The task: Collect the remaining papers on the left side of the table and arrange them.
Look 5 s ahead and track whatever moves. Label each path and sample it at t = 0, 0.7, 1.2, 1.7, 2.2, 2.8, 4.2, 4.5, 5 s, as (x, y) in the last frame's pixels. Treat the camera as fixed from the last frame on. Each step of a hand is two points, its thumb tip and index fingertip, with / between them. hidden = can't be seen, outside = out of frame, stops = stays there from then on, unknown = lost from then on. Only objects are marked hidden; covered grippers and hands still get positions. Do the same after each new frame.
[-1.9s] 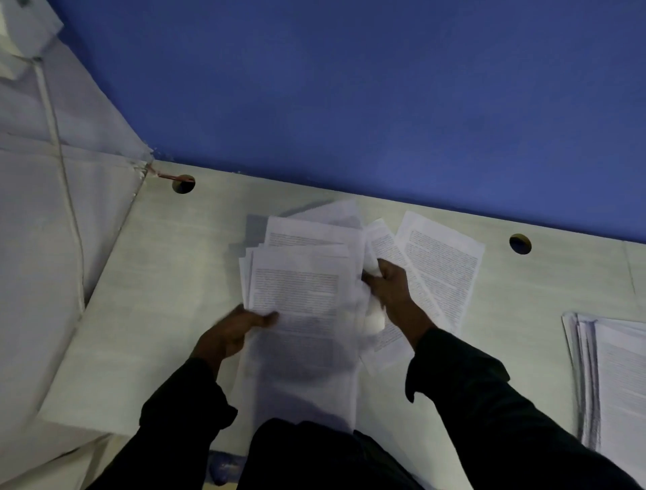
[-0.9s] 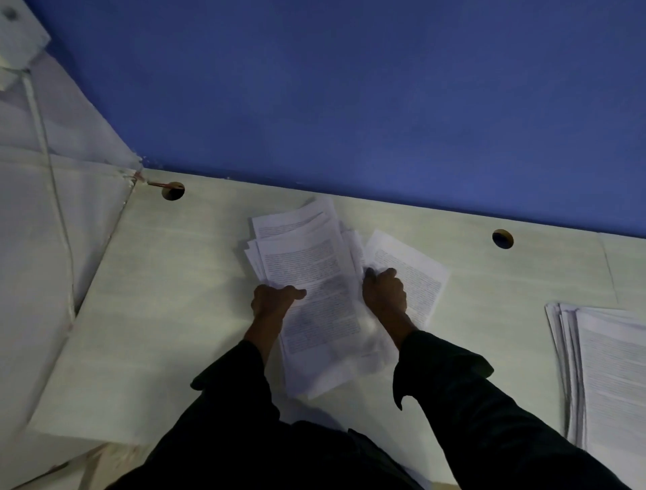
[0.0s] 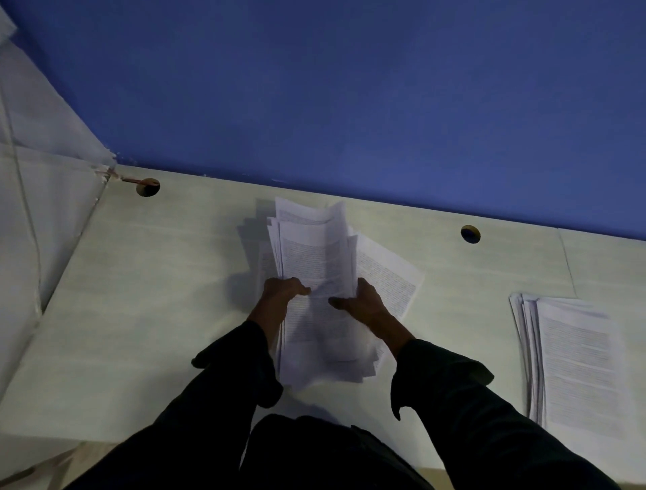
bundle of printed papers: (318, 296) (319, 307) (350, 301) (356, 304) (364, 281) (334, 267) (363, 310) (363, 292) (384, 339)
printed paper sheet: (382, 288) (386, 295) (397, 296) hidden hidden hidden hidden hidden hidden
left hand: (312, 285)/(291, 284) (283, 293)/(286, 296) (330, 300)/(324, 280) (350, 302)/(318, 287) (338, 288)/(337, 269) (326, 271)/(319, 266) (303, 287)/(314, 293) (353, 299)/(341, 289) (369, 302)/(369, 291)
right hand: (326, 299)/(346, 288) (357, 308)/(379, 285) (382, 285)/(408, 300) (371, 304)/(405, 308) (384, 296)/(383, 277) (399, 318)/(395, 312) (394, 341)/(389, 322) (380, 333)/(381, 311) (424, 295)/(408, 286)

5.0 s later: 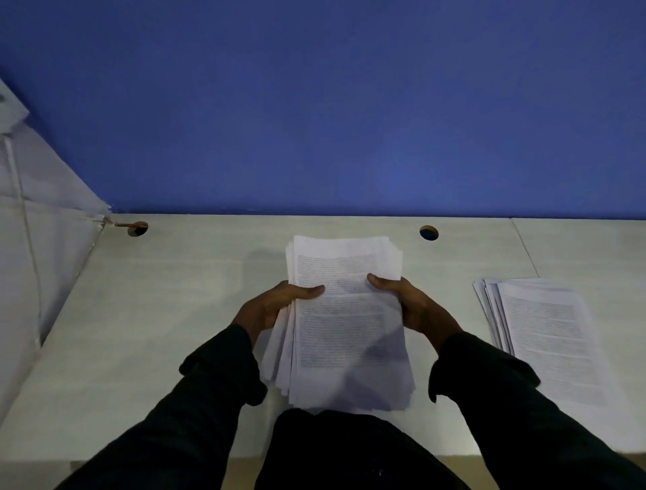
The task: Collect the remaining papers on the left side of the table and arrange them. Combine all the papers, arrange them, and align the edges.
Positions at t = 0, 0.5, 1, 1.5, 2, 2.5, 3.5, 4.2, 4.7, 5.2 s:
bundle of printed papers: (343, 323) (357, 357) (349, 343) (394, 331) (563, 364) (555, 362) (463, 263) (440, 312) (445, 309) (428, 300)
left hand: (323, 289)/(327, 284) (346, 358)/(337, 350) (341, 344)/(336, 337) (382, 333)/(373, 318) (536, 354)/(527, 352) (565, 348)/(524, 343) (453, 269)/(428, 248) (385, 266)/(381, 271) (390, 267)/(379, 270) (367, 260)/(369, 268)
right hand: (371, 277)/(361, 275) (364, 358)/(365, 351) (368, 355)/(369, 349) (431, 349)/(433, 351) (598, 367)/(606, 370) (586, 365)/(608, 358) (485, 284)/(496, 266) (511, 267)/(492, 278) (500, 261)/(491, 266) (481, 247)/(471, 264)

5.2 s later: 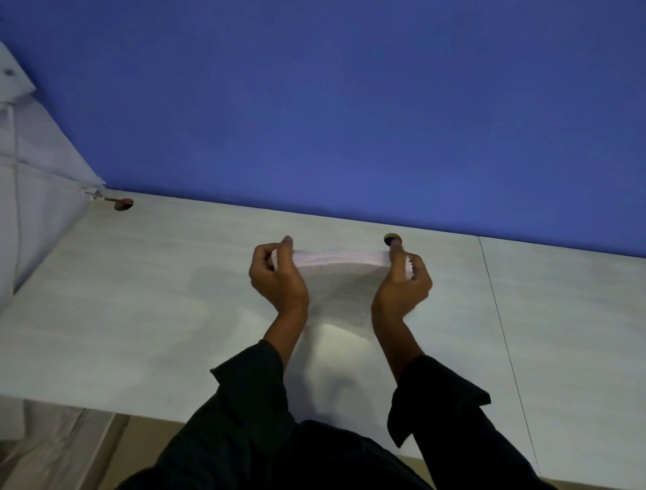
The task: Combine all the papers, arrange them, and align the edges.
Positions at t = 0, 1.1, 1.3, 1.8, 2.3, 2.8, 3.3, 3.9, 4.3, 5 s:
bundle of printed papers: (341, 287) (340, 266) (337, 264) (341, 276) stops
left hand: (284, 240)/(289, 249) (299, 285)/(293, 263) (311, 272)/(315, 259) (315, 278)/(300, 264) (314, 279)/(303, 253) (330, 297)/(310, 254) (324, 305)/(312, 252) (325, 303)/(314, 246) (329, 298)/(312, 246) (327, 307)/(312, 246)
right hand: (396, 243)/(388, 259) (352, 295)/(363, 278) (352, 279)/(359, 270) (348, 274)/(366, 279) (357, 282)/(382, 264) (357, 293)/(376, 261) (352, 288)/(332, 255) (334, 262)/(322, 232) (347, 287)/(363, 240) (343, 271)/(358, 246)

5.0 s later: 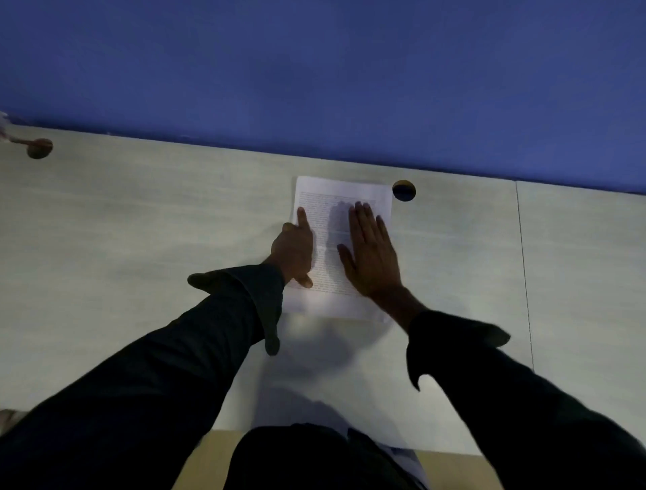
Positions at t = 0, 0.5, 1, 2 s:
left hand: (318, 291)/(298, 209) (314, 289)/(297, 209) (313, 281)/(298, 211) (313, 274)/(289, 209)
right hand: (339, 245)/(358, 209) (345, 317)/(358, 289) (302, 314)/(313, 290) (341, 292)/(356, 269)

